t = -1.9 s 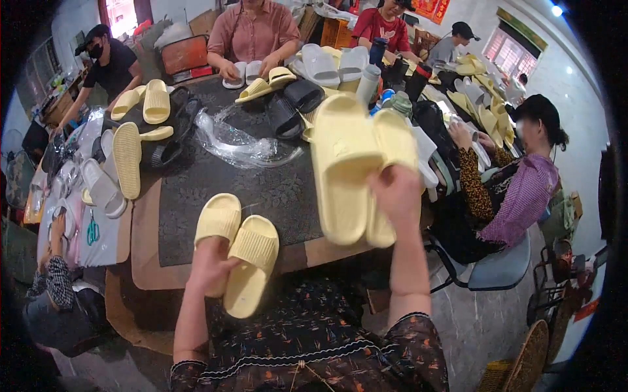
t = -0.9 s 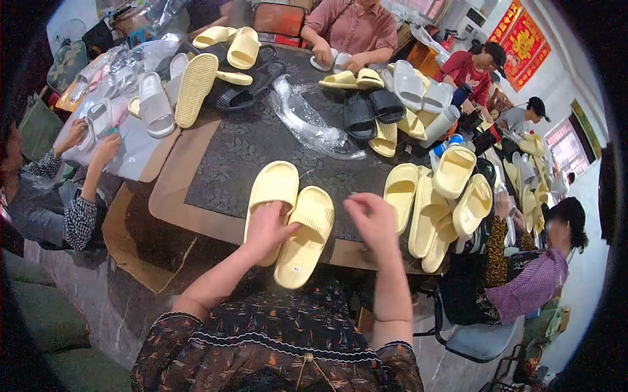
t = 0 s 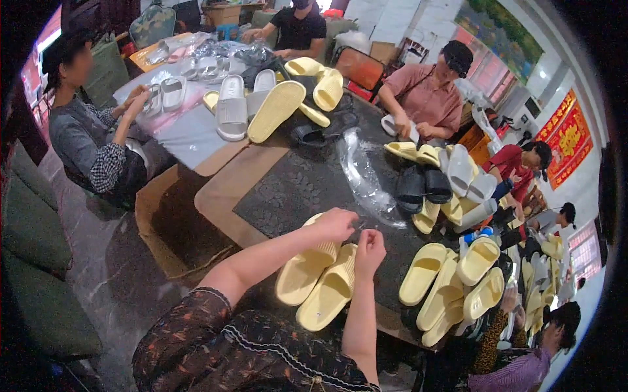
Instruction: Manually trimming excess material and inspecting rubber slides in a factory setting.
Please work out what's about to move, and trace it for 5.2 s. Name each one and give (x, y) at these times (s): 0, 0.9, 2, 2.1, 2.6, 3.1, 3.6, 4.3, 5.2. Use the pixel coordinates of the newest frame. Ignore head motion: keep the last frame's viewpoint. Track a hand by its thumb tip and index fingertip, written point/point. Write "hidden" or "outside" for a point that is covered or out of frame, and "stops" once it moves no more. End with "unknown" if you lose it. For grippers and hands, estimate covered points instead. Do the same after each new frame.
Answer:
left hand: (353, 229)/(355, 217) (354, 231)/(354, 229) (350, 233)/(349, 232) (351, 234)/(349, 233) (342, 232)/(342, 231) stops
right hand: (365, 233)/(366, 234) (358, 234)/(359, 236) (357, 234)/(356, 236) (361, 236)/(362, 237) (355, 234)/(355, 235) stops

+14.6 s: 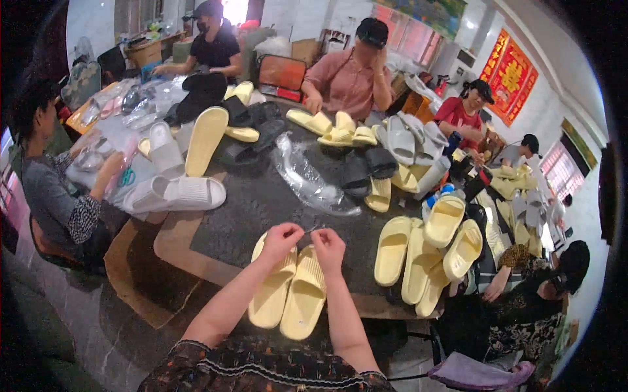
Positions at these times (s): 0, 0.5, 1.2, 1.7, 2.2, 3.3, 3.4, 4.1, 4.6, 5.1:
pair of yellow slides: (289, 285) (289, 285) (291, 280) (448, 222) (469, 223) stops
light grey slide: (191, 194) (191, 194) (219, 217) (291, 229) (294, 231) (293, 229) (293, 229) (291, 229) (343, 258) (342, 271)
light grey slide: (152, 195) (152, 195) (188, 194) (259, 275) (261, 277) (258, 271) (258, 271) (250, 271) (269, 275) (262, 283)
left hand: (301, 232)/(301, 231) (283, 204)/(287, 202) (200, 204)/(201, 207) (272, 256)/(262, 254) (274, 255)/(264, 255) (299, 285)/(304, 294) (296, 281)/(302, 290) (295, 288)/(290, 266) (284, 298)/(283, 288) (260, 272)/(281, 260)
right hand: (314, 232)/(314, 233) (409, 276)/(398, 279) (286, 279)/(298, 284) (451, 221)/(458, 230) (475, 215)/(481, 227) (322, 265)/(326, 233) (310, 272)/(313, 245) (294, 246)/(313, 227) (363, 254)/(370, 240) (359, 266)/(363, 250)

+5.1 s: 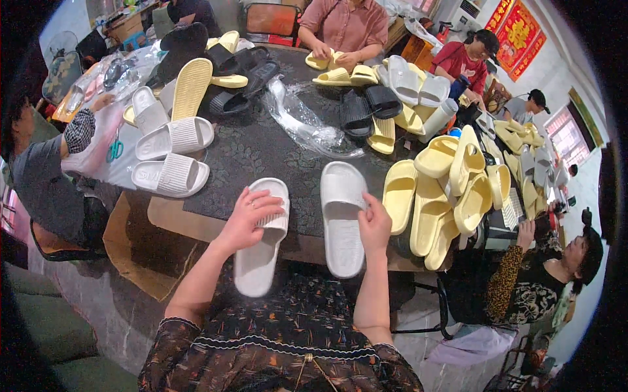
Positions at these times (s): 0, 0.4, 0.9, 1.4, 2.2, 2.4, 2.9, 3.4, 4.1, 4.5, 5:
light grey slide: (344, 219) (321, 220) (329, 221) (329, 221) (329, 221) (329, 221) (329, 221) (329, 221) (329, 221) (323, 238) (320, 236)
light grey slide: (260, 237) (278, 220) (278, 219) (278, 219) (277, 221) (278, 221) (277, 228) stops
thin clear plastic tie: hidden hidden (293, 228) (287, 237) (276, 201) (277, 201) (323, 221) (291, 182) (309, 191) (308, 211) (307, 205)
left hand: (257, 225)/(278, 211) (277, 205)/(290, 188) (294, 226)/(295, 206) (281, 209)/(276, 196) (286, 181)/(272, 183) (285, 175)/(278, 175) (281, 172)/(281, 167) (281, 170)/(279, 169) (312, 169)/(309, 169) (322, 195)/(319, 194) (319, 190)/(317, 187)
right hand: (362, 213)/(366, 196) (337, 215)/(345, 202) (294, 226)/(286, 229) (290, 242)/(288, 252) (274, 211)/(279, 216) (276, 210)/(280, 215) (358, 240)/(353, 242) (388, 228)/(376, 234) (296, 212)/(292, 218) (304, 224)/(304, 224) (309, 224)/(306, 221)

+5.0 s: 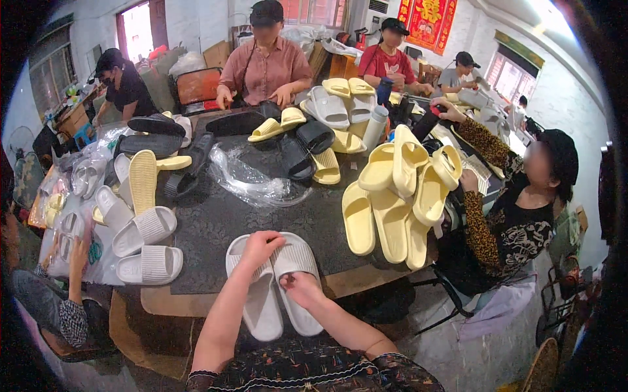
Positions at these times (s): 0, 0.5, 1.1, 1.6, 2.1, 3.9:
thin clear plastic tie: (279, 257) (270, 251) (262, 232) (262, 226) (265, 228) (271, 226)
left hand: (284, 240)/(282, 238) (266, 229)/(265, 230) (257, 222)/(259, 224) (255, 221)/(258, 222) (260, 228)/(263, 225) (267, 225)/(268, 223)
right hand: (287, 272)/(283, 271) (292, 275)/(283, 274) (268, 236)/(272, 228) (266, 231)/(265, 230) (268, 231)/(267, 230) (274, 227)/(273, 226)

